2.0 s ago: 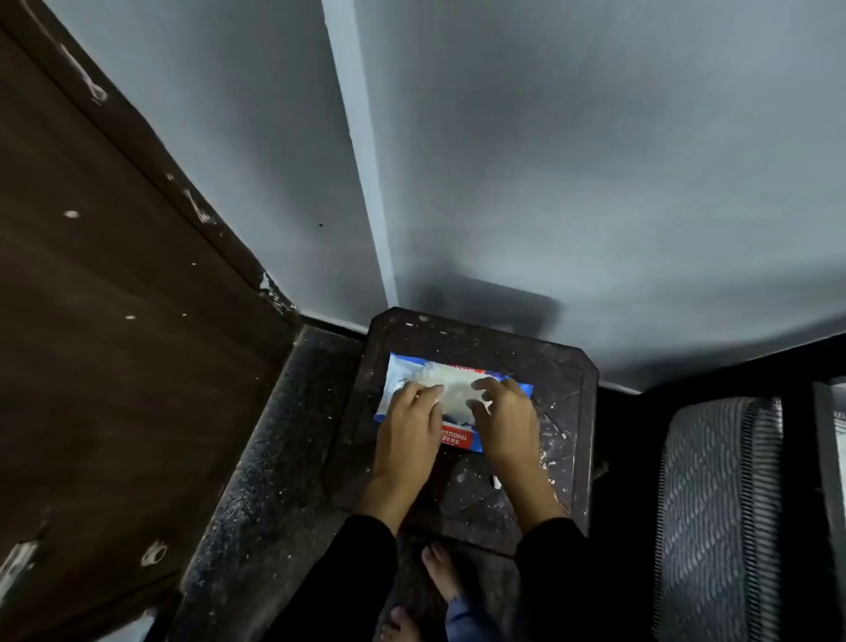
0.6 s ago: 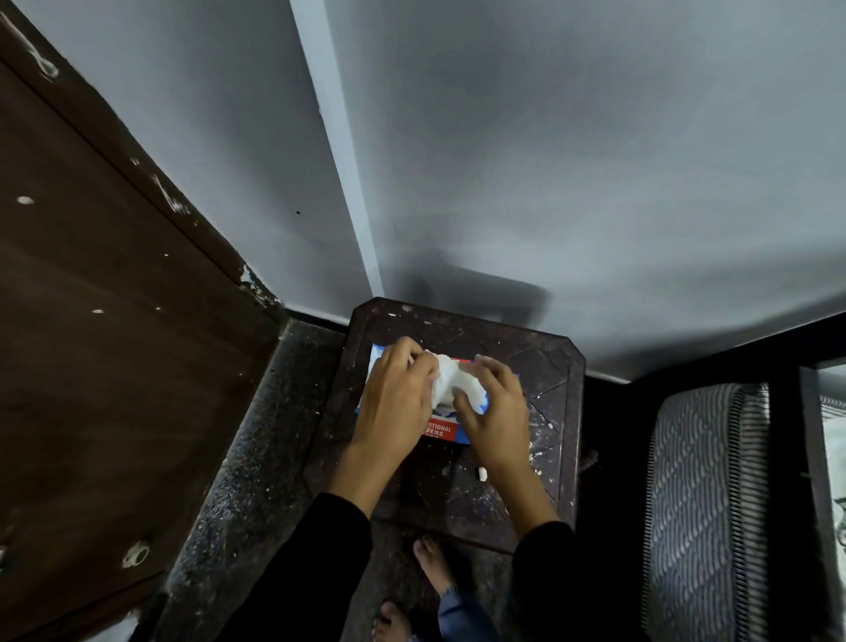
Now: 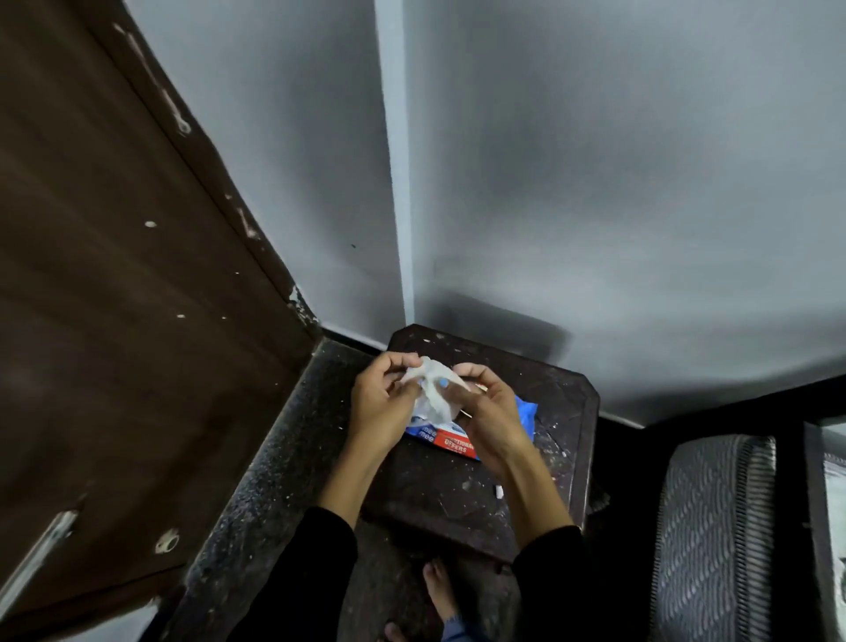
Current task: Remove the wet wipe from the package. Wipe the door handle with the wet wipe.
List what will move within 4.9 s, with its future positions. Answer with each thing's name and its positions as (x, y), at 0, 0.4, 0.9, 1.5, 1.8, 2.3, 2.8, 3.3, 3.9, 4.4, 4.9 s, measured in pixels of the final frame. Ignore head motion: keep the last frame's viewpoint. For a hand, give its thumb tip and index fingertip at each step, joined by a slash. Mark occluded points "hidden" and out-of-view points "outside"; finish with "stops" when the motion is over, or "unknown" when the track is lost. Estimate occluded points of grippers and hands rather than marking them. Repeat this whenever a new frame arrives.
white wet wipe: (431, 389) (205, 410) outside outside hidden hidden hidden hidden hidden hidden hidden
left hand: (416, 383)/(421, 362) (216, 404)/(203, 376) outside unknown
right hand: (439, 384)/(450, 371) (226, 406)/(190, 386) outside unknown

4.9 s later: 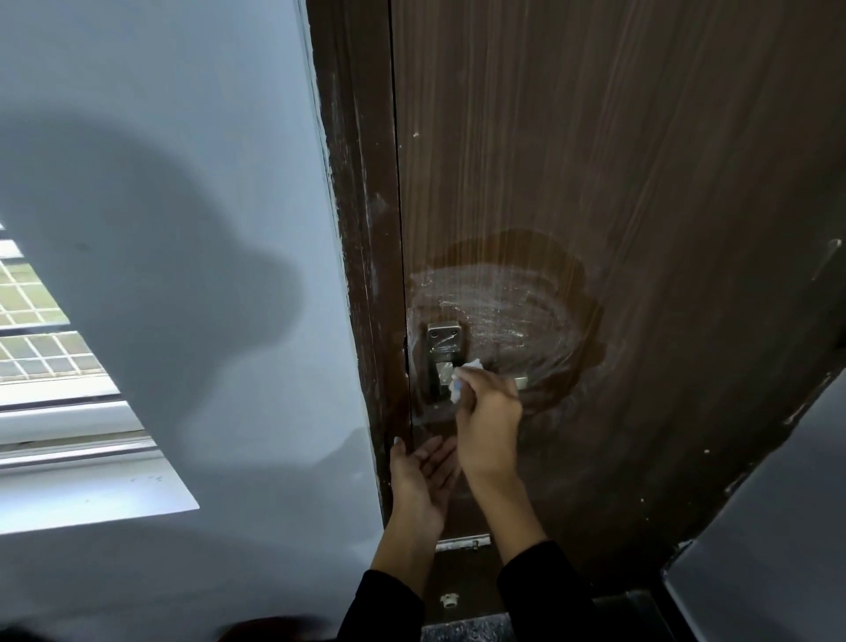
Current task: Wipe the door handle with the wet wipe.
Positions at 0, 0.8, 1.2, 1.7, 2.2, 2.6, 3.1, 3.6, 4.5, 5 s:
white wet wipe: (465, 377) (438, 370) (439, 377) (440, 373) (440, 376) (439, 393) (476, 403) (493, 379) (482, 371) (451, 344)
left hand: (401, 433)/(444, 438) (391, 413)/(432, 420) (386, 407)/(425, 414) (381, 409)/(422, 418) (386, 418)/(427, 432) (366, 404)/(407, 404) (373, 392)/(412, 386) (415, 369)/(435, 356) (401, 381)/(431, 368) (387, 377)/(431, 380)
right hand: (461, 391)/(455, 372) (430, 382)/(426, 375) (432, 380)/(430, 376) (437, 389)/(432, 377) (440, 391)/(432, 383) (440, 404)/(444, 391) (478, 404)/(479, 393) (490, 398)/(497, 371) (484, 402)/(485, 369) (454, 359)/(455, 339)

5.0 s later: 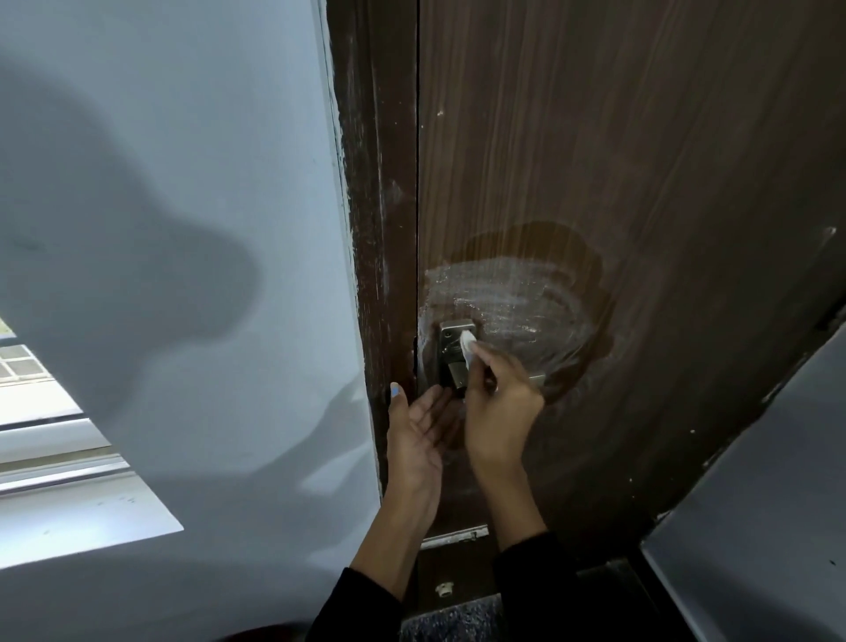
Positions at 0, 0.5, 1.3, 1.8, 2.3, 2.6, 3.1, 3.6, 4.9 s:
white wet wipe: (468, 344) (433, 356) (462, 324) (450, 325) (444, 357) (441, 355) (446, 358) (444, 395) (465, 395)
left hand: (401, 382)/(444, 382) (381, 389)/(429, 389) (388, 384)/(436, 388) (387, 375)/(435, 378) (370, 377)/(419, 378) (365, 378)/(413, 380) (350, 379)/(399, 381) (339, 368)/(391, 372) (387, 372)/(425, 372)
right hand: (471, 361)/(472, 339) (444, 366)/(434, 351) (475, 349)/(467, 316) (465, 344)/(455, 317) (453, 368)/(445, 350) (450, 371)/(440, 353) (398, 406)/(434, 363) (405, 437)/(436, 394) (464, 397)/(473, 382)

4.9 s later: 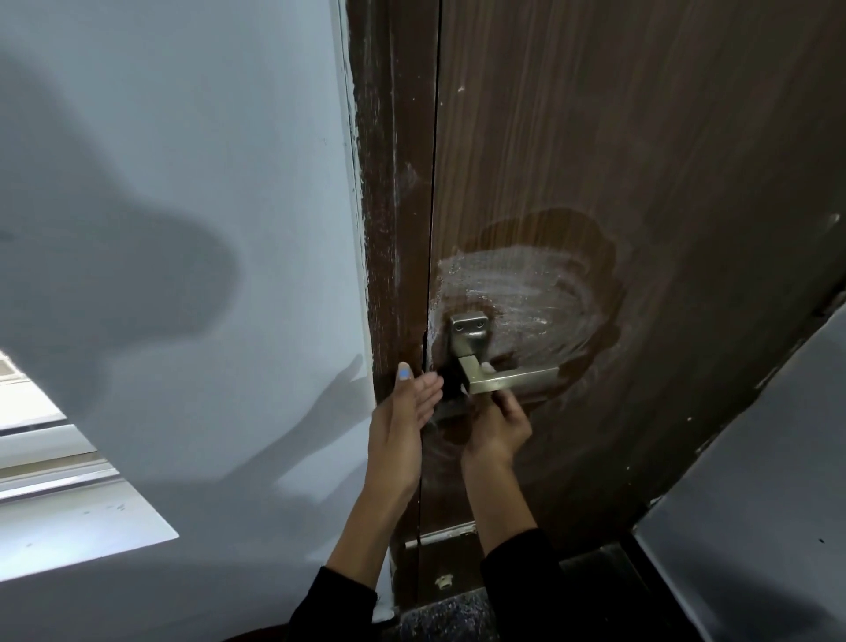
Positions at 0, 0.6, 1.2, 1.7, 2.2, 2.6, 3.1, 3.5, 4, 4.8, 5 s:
white wet wipe: (473, 389) (464, 397) (533, 396) (517, 376) (531, 374) (450, 367) (531, 366) (540, 377) (535, 367) (481, 380) (538, 384)
left hand: (398, 369)/(435, 367) (402, 384)/(438, 379) (386, 387)/(424, 380) (441, 382)/(464, 369) (439, 391)/(463, 374) (422, 381)/(468, 373) (424, 385)/(456, 367) (425, 385)/(456, 370) (433, 384)/(456, 370) stops
right hand: (473, 391)/(482, 376) (467, 398)/(479, 384) (531, 401)/(540, 395) (522, 381)/(526, 369) (527, 385)/(537, 364) (462, 370)/(453, 356) (543, 387)/(544, 358) (546, 392)/(546, 371) (525, 391)/(536, 359) (481, 395)/(474, 379) (533, 394)/(546, 378)

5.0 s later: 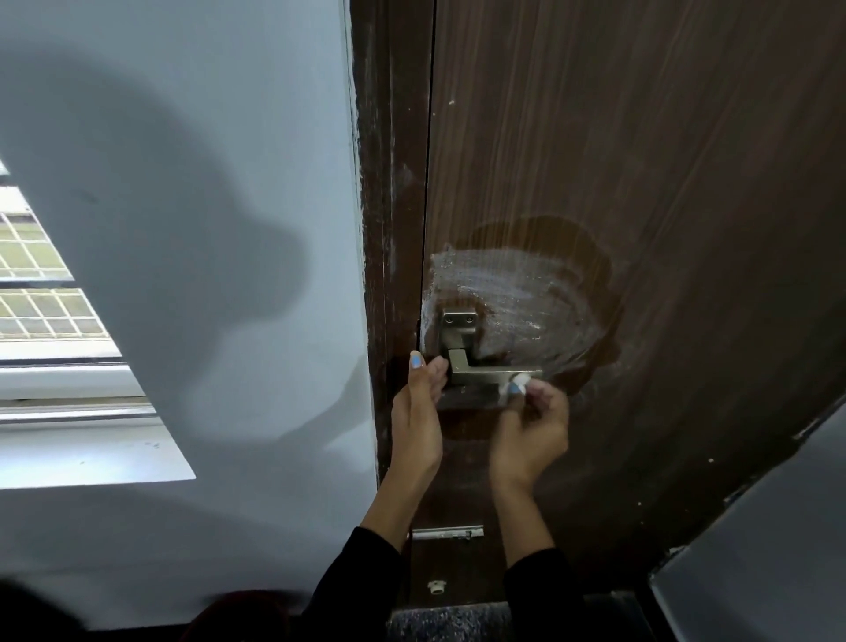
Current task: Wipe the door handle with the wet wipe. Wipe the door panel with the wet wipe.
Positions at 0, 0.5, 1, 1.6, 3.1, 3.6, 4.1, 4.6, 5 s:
white wet wipe: (520, 383) (466, 389) (506, 274) (451, 246) (450, 269) (458, 293) (529, 282) (512, 251) (494, 265)
left hand: (413, 364)/(440, 354) (420, 362)/(448, 353) (378, 180)/(352, 116) (379, 155)/(342, 83) (378, 157)/(343, 96) (381, 171)/(345, 112) (379, 179)/(343, 120) (378, 188)/(346, 128) (379, 187)/(345, 126)
right hand: (515, 393)/(527, 377) (460, 388)/(462, 381) (518, 284)/(530, 262) (448, 268)/(444, 246) (451, 292)/(440, 272) (461, 314)/(452, 295) (528, 297)/(527, 278) (490, 285)/(503, 250) (487, 290)/(491, 259)

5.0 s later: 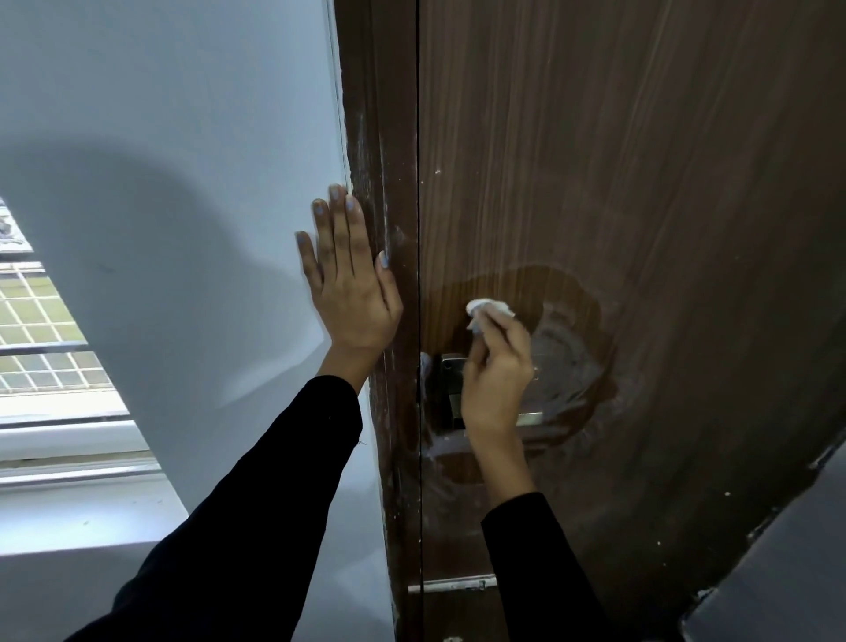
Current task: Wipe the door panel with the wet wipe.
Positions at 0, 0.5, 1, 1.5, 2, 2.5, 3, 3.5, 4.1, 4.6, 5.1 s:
white wet wipe: (488, 312) (531, 334) (559, 334) (547, 306) (540, 338) (520, 332) (426, 335) (487, 298) (464, 296) (519, 345) (518, 347)
left hand: (374, 247)/(341, 196) (374, 250)/(342, 199) (376, 253)/(345, 204) (375, 253)/(345, 204) (377, 252)/(345, 204) (377, 254)/(346, 205) (373, 258)/(345, 207) (376, 258)/(346, 206) (376, 258)/(347, 207) (377, 256)/(346, 206) (381, 275)/(349, 231)
right hand: (483, 336)/(484, 307) (515, 355)/(526, 328) (520, 370)/(554, 331) (519, 343)/(541, 304) (545, 348)/(543, 332) (524, 330)/(533, 317) (437, 353)/(424, 334) (492, 320)/(493, 289) (470, 312)/(474, 288) (521, 349)/(522, 338) (520, 356)/(518, 344)

